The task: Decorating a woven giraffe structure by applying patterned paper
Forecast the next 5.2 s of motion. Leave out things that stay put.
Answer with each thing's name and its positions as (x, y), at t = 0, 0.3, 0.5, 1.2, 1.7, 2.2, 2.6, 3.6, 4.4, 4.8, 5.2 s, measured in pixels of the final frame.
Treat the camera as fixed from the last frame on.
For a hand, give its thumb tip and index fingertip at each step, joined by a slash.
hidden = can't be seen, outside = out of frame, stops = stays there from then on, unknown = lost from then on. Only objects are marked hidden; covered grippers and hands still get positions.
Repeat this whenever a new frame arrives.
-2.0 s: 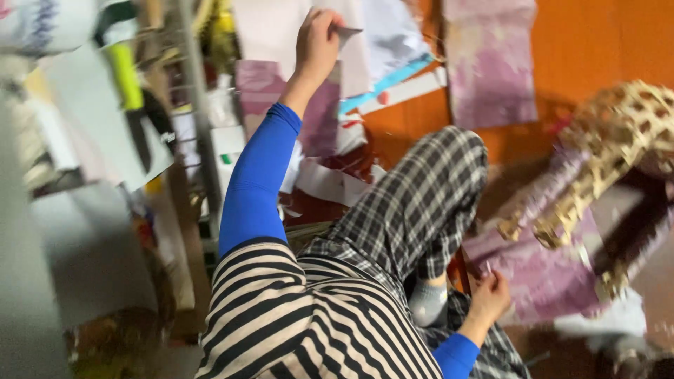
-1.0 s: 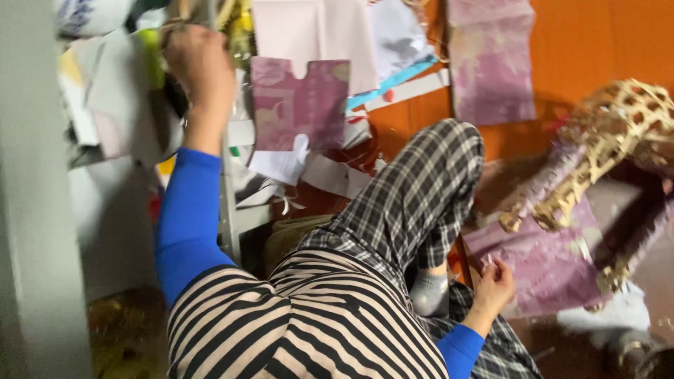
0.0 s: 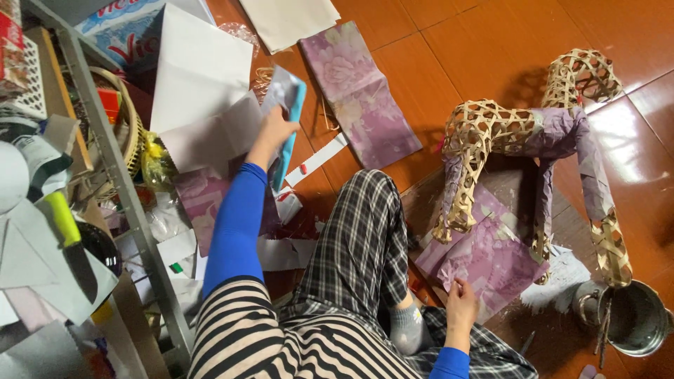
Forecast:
printed booklet with blue spine: (284, 121) (292, 119) (338, 175) (349, 282) (354, 273) (350, 279) (346, 277) (330, 266) (365, 259) (362, 252) (357, 251)
short purple floral paper sheet: (491, 263) (488, 268) (493, 280) stops
left hand: (296, 128)/(291, 113) (295, 104)/(281, 105) (335, 128)/(316, 123) (348, 194)/(345, 185) (391, 226)/(392, 211) (400, 242)/(412, 230) (396, 234)/(396, 222) (377, 208)/(376, 207) (349, 186)/(344, 188) (340, 180)/(341, 184) (342, 188)/(342, 187)
right hand: (454, 283)/(455, 279) (451, 273)/(448, 279) (407, 260)/(424, 236) (411, 250)/(403, 245) (410, 250)/(412, 248) (417, 256)/(414, 263) (410, 256)/(428, 237) (368, 235)/(368, 233) (338, 225)/(340, 208) (334, 221)/(346, 228) (337, 228)/(335, 205)

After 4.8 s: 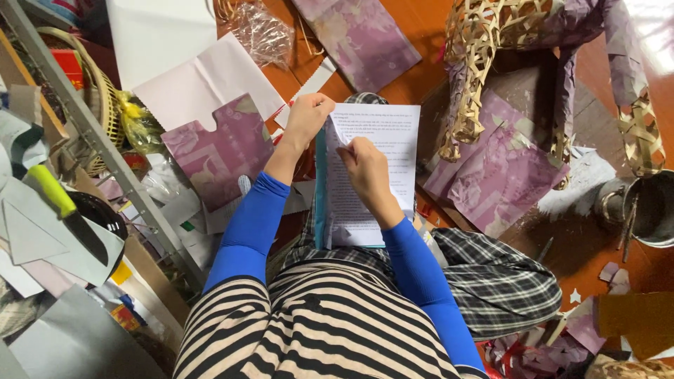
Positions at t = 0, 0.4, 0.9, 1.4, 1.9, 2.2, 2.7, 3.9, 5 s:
printed booklet with blue spine: (366, 176) (363, 179) (369, 158) (359, 133) (309, 48) (334, 46) stops
white printed page: (369, 174) (368, 177) (388, 209) (390, 237) (431, 259) (445, 233) (474, 228) (402, 246) (393, 238)
left hand: (335, 106)/(337, 111) (340, 118)/(341, 117) (330, 122)/(328, 122) (294, 102)/(295, 98) (277, 85)/(275, 79) (414, 197)/(436, 168) (430, 213)/(435, 207) (437, 205)/(432, 208) (406, 193)/(398, 192)
right hand: (334, 151)/(348, 156) (340, 160)/(334, 136) (361, 237)/(349, 216) (404, 279)/(401, 259) (466, 296)/(459, 287) (491, 258)/(483, 261) (540, 242)/(531, 243) (445, 198)/(447, 200) (411, 179)/(411, 190)

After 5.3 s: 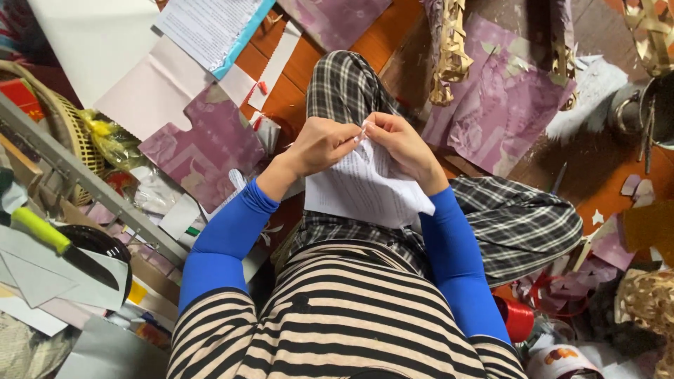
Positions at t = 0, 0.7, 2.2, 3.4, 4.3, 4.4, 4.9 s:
white printed page: (363, 181) (347, 162) (345, 169) (471, 43) (473, 36) (462, 30) (465, 24)
crumpled torn piece of printed page: hidden hidden (386, 125) (270, 57) stops
left hand: (357, 141)/(359, 139) (348, 138)/(351, 112) (335, 131)/(322, 104) outside outside outside outside
right hand: (361, 125)/(363, 133) (383, 112)/(385, 116) (404, 132)/(424, 104) outside outside outside outside

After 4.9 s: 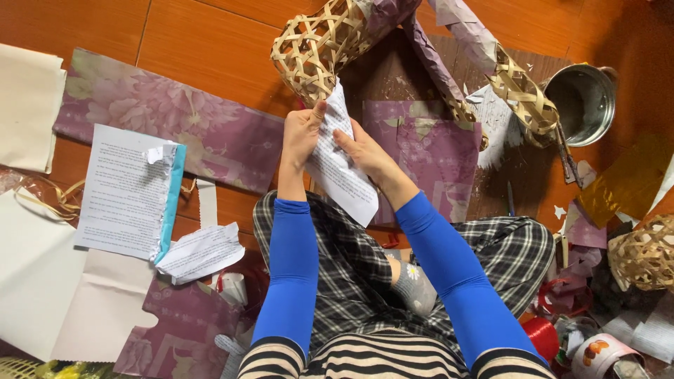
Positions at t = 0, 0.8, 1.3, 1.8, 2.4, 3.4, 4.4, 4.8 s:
white printed page: (339, 158) (346, 134) (360, 154) (360, 162) (363, 155) hidden (374, 224) (371, 219)
woven bamboo giraffe frame: (360, 23) (360, 23) (360, 23) (334, 90) (346, 92) (366, 22) (362, 31) (366, 31)
short purple floral paper sheet: (437, 166) (437, 166) (437, 166) (437, 166) (437, 166) (343, 170) (334, 157) (331, 151)
left hand: (326, 102)/(315, 136) (358, 142)/(331, 123) (372, 145)/(349, 129) (365, 151)/(353, 142) (370, 146)/(365, 136) (329, 133)/(342, 127) (300, 186)/(294, 167) (290, 198)/(276, 175)
right hand: (330, 130)/(337, 112) (358, 113)/(338, 127) (382, 141)/(375, 128) (386, 181)/(373, 185) (418, 211)/(415, 204) (335, 78)/(343, 82) (338, 125)/(348, 100) (338, 119)/(347, 107)

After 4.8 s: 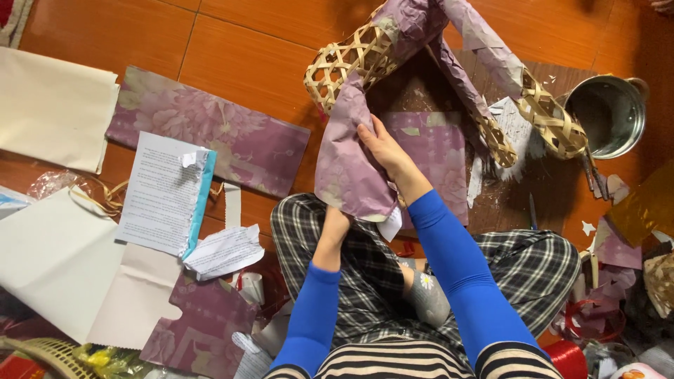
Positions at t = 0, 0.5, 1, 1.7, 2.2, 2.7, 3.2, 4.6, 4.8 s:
white printed page: (390, 223) (385, 220) (384, 211) (385, 211) (389, 216) (394, 221) (407, 218) (404, 228) (395, 219)
woven bamboo giraffe frame: (384, 42) (365, 36) (346, 64) (362, 69) (388, 54) (407, 50) (380, 56) (382, 76) (371, 78)
short purple floral paper sheet: (352, 156) (341, 146) (350, 131) (355, 123) (365, 133) (363, 143) (373, 146) (373, 142) (364, 139)
left hand: (311, 201)/(298, 179) (386, 136)/(348, 119) (370, 122)/(334, 115) (377, 128)/(329, 115) (383, 133)/(359, 120) (389, 147)/(374, 128) (391, 138)/(371, 128) (376, 127)/(367, 124) (358, 133)/(343, 128)
right hand: (359, 125)/(368, 113) (359, 116)/(359, 109) (366, 136)/(362, 122) (350, 186)/(371, 135) (388, 215)/(394, 164) (349, 120)/(367, 109) (401, 148)/(406, 141) (380, 172)/(397, 143) (406, 185)/(400, 162)

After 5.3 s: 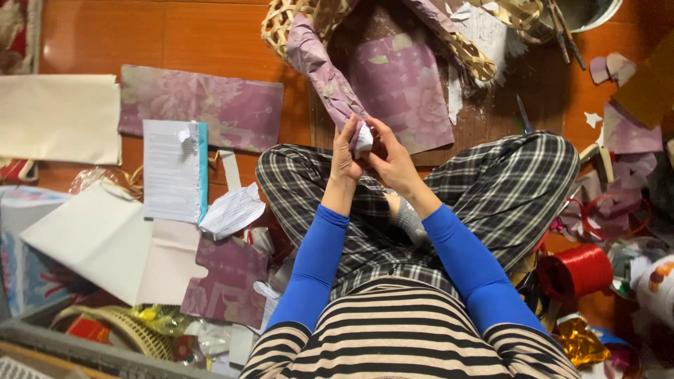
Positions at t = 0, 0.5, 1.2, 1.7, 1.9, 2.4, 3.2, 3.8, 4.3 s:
white printed page: (363, 138) (353, 121) (322, 89) (213, 34) stops
woven bamboo giraffe frame: (307, 15) outside outside outside stops
short purple floral paper sheet: (326, 76) (311, 58) (268, 47) (170, 2) stops
long purple floral paper sheet: (201, 106) (201, 106) (201, 106) (201, 106) (201, 106) (205, 129) (354, 83) (400, 83) (390, 80)
wooden glue brush: (562, 34) (562, 34) (562, 34) (562, 34) (562, 34) (562, 34) (562, 34) outside (575, 20)
left hand: (355, 119)/(347, 111) (348, 104)/(336, 101) (269, 87)/(284, 79) (267, 127)/(268, 120) (275, 125)/(277, 118) (273, 132)/(278, 124) (294, 94)/(280, 88) (319, 108)/(292, 98) (306, 93)/(301, 92)
right hand: (359, 156)/(365, 117) (355, 149)/(355, 116) outside (299, 131)/(285, 129) (279, 132)/(266, 128) (265, 119)/(255, 113) (460, 65)/(449, 58) (582, 11)/(586, 3) (558, 68)/(557, 54)

